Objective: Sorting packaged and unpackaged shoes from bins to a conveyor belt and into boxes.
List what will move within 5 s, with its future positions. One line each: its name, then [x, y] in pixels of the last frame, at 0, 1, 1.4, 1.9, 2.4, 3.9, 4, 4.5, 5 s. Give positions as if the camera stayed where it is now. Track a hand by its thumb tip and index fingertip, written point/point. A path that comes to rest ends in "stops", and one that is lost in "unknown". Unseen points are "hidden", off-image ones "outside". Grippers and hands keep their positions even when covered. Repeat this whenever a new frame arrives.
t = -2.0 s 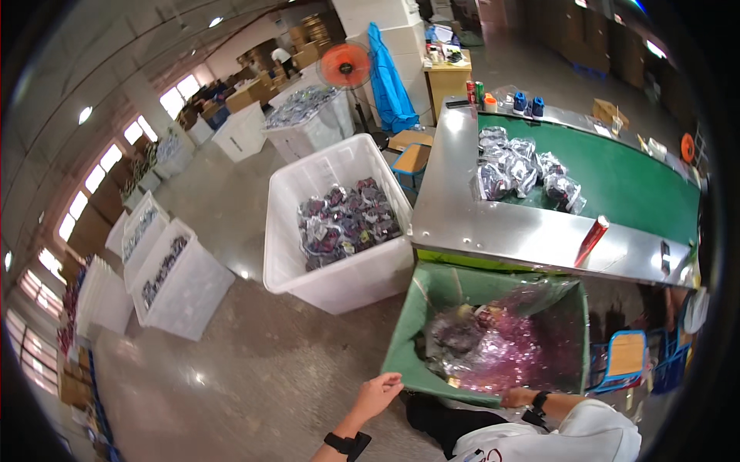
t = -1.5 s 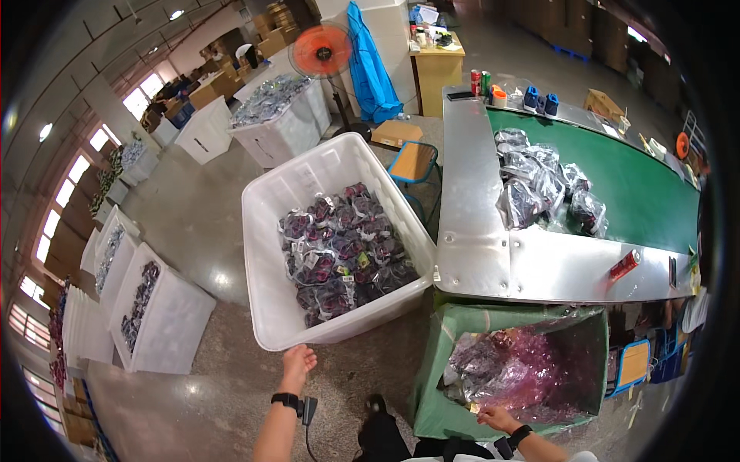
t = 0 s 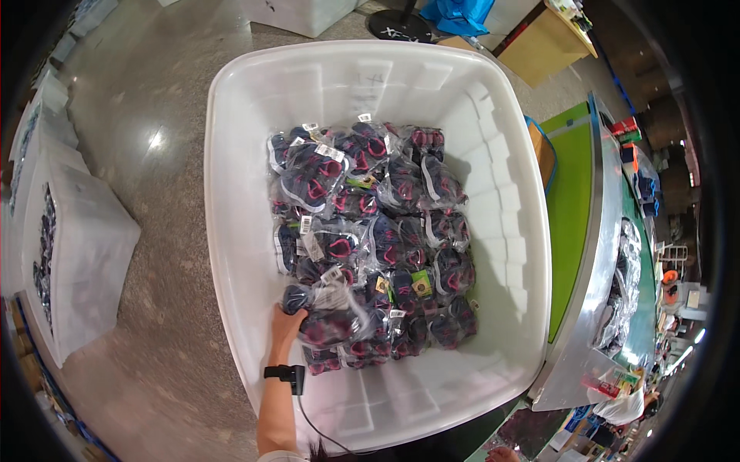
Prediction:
bagged pair of dark sneakers: [609, 323] [609, 323] [599, 317] [607, 343] [470, 363] hidden hidden hidden [404, 244]
bagged pair of dark sneakers: [618, 309] [618, 309] [618, 309] [618, 309] [618, 309] [618, 309] [612, 300] [610, 309] [528, 368]
left hand: [308, 310]/[292, 300] [359, 318]/[341, 296] [460, 344]/[450, 330] [569, 359]/[572, 357] [483, 396]/[455, 363] [431, 371]/[416, 364] [466, 360]/[450, 351] [526, 353]/[519, 342] [522, 368]/[515, 360]
right hand: [500, 454]/[492, 449] [591, 362]/[596, 361] [586, 331]/[600, 331] [585, 389]/[607, 364] [498, 390]/[496, 342] [612, 320]/[618, 316] [617, 308]/[626, 307] [623, 316]/[622, 320] [570, 375]/[562, 361]

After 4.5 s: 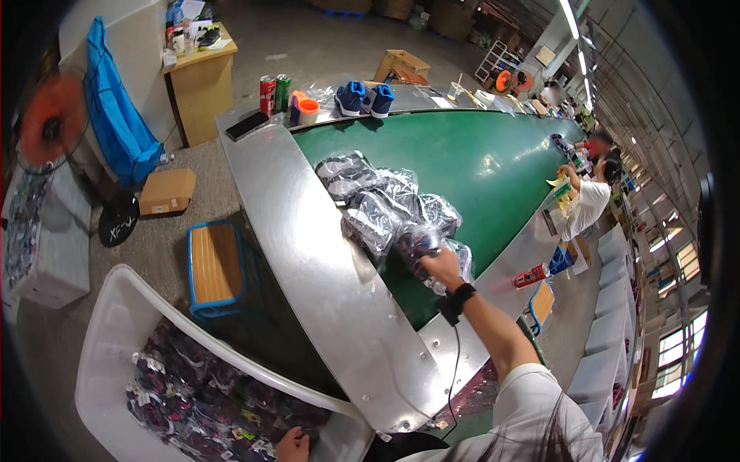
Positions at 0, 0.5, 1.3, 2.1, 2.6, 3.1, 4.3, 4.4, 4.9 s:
bagged pair of dark sneakers: [420, 246] [328, 440] hidden hidden hidden hidden hidden hidden hidden
bagged pair of dark sneakers: [372, 222] [372, 222] [372, 222] [362, 215] [340, 300] [287, 458] [235, 435] stops
bagged pair of dark sneakers: [458, 261] [458, 261] [458, 261] [458, 261] [458, 261] [458, 261] [404, 281] [414, 282] [365, 332]
left hand: [307, 437]/[300, 429] [302, 456]/[309, 443] outside [296, 437]/[296, 433] [295, 434]/[297, 428] outside [280, 443]/[283, 440] [283, 442]/[286, 439] [292, 441]/[301, 429]
right hand: [425, 256]/[433, 254] [366, 422]/[350, 414] [325, 381]/[322, 370] [367, 245]/[368, 227] [379, 317]/[365, 311] [302, 450]/[302, 460] [393, 306]/[395, 276] [406, 301]/[409, 277] [401, 342]/[385, 332]

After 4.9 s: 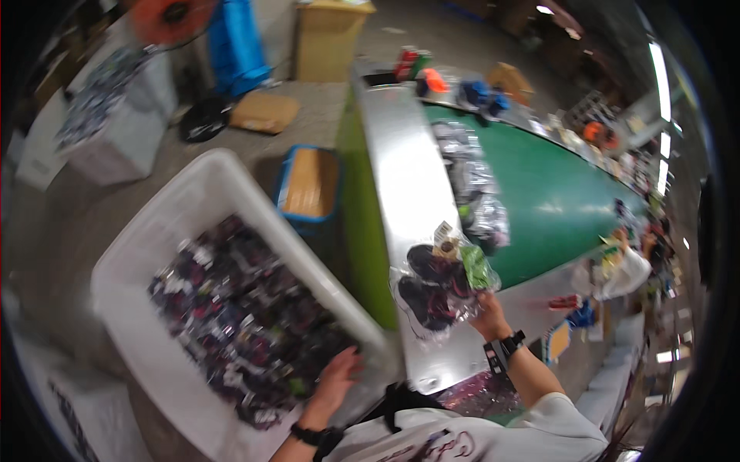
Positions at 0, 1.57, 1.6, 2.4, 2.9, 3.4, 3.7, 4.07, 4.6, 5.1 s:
bagged pair of dark sneakers: [443, 284] [228, 235] stops
bagged pair of dark sneakers: [486, 222] [487, 225] [484, 225] [478, 229] [477, 237] [458, 281] [457, 287] [459, 292] [354, 347] [319, 363]
left hand: [346, 359]/[354, 352] [305, 371]/[309, 371] [307, 371]/[311, 372] [327, 372]/[329, 373] [326, 386]/[329, 385] [339, 398]/[341, 397] [328, 404]/[332, 403] [326, 410]/[329, 409] [293, 366]/[308, 358] [263, 383]/[274, 377]
right hand: [479, 296]/[467, 285] [454, 217]/[481, 205] [462, 216]/[491, 205] [485, 236]/[479, 244] [496, 244]/[484, 244] [482, 295]/[458, 297] [474, 304]/[456, 304] [472, 310]/[461, 305] [387, 355]/[365, 363] [334, 390]/[324, 381]

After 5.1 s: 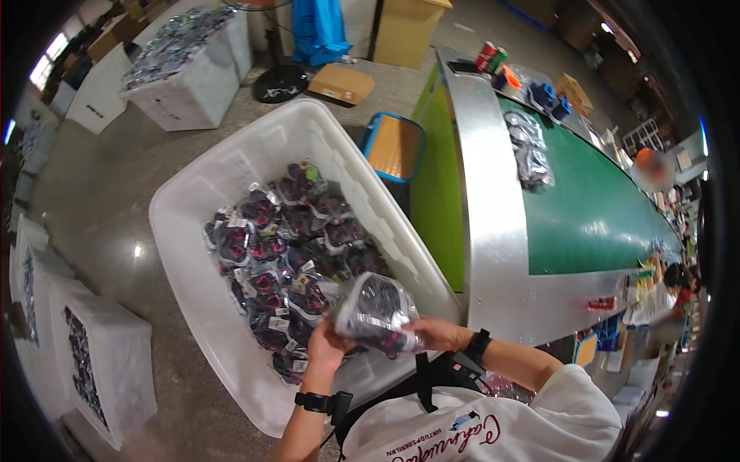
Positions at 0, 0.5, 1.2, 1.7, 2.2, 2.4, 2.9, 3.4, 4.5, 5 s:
bagged pair of dark sneakers: [377, 313] [297, 254] [297, 254] [297, 254] [297, 254] [291, 250] [283, 247] [310, 225] stops
bagged pair of dark sneakers: [533, 166] [533, 166] [533, 166] [532, 167] [534, 178] [541, 176] [549, 183] [550, 177] [347, 279] [271, 237]
left hand: [327, 317]/[339, 313] [273, 318]/[278, 317] [354, 322]/[362, 326] [394, 319]/[394, 322] [304, 285]/[306, 290] [291, 270]/[292, 277] [281, 252]/[272, 257] [362, 286]/[355, 278] [332, 346]/[330, 338] [332, 366]/[337, 364]
right hand: [404, 327]/[391, 321] [360, 259]/[366, 250] [527, 201]/[536, 193] [522, 175]/[543, 164] [544, 205]/[545, 180] [552, 195]/[551, 181] [555, 198]/[553, 195] [553, 200]/[548, 196] [360, 295]/[347, 303] [332, 310]/[330, 320]

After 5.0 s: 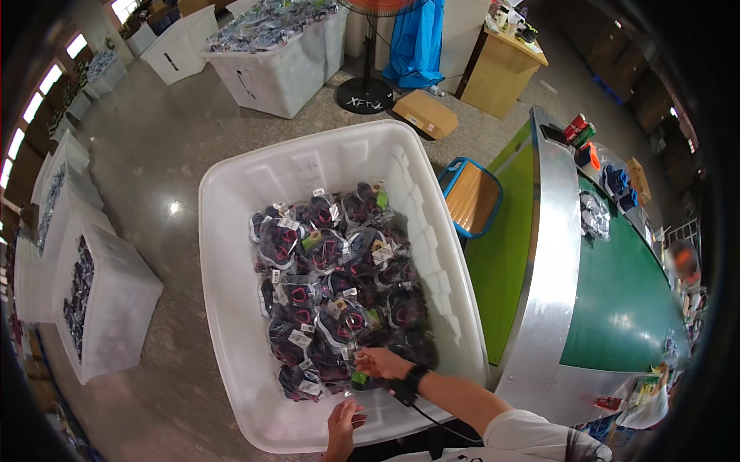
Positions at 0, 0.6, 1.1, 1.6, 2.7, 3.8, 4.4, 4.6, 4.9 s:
bagged pair of dark sneakers: [593, 215] [593, 215] [593, 215] [604, 227] [456, 376] [409, 414] [382, 298] hidden hidden
left hand: [351, 403]/[354, 401] [419, 378]/[420, 378] [426, 384]/[423, 388] [429, 387]/[424, 389] [415, 358]/[432, 356] [389, 407]/[394, 405] [367, 356]/[363, 354] [368, 394]/[368, 395] [393, 410]/[393, 413]
right hand: [366, 345]/[360, 353] [572, 272]/[574, 269] [590, 239]/[595, 224] [597, 246]/[606, 237] [484, 365]/[469, 372] [434, 410]/[423, 413] [443, 355]/[436, 359] [452, 410]/[440, 406] [437, 455]/[432, 453]

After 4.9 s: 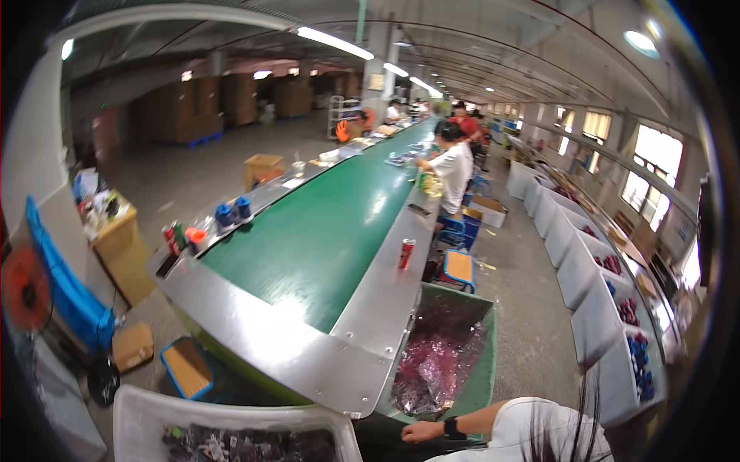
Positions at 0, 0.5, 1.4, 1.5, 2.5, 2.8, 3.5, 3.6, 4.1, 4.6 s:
right hand: [402, 441]/[404, 443] outside outside outside [598, 393]/[597, 395] [566, 322]/[565, 326] [546, 292]/[545, 296] [542, 287]/[542, 292] [513, 245]/[513, 247] [499, 255]/[498, 259]

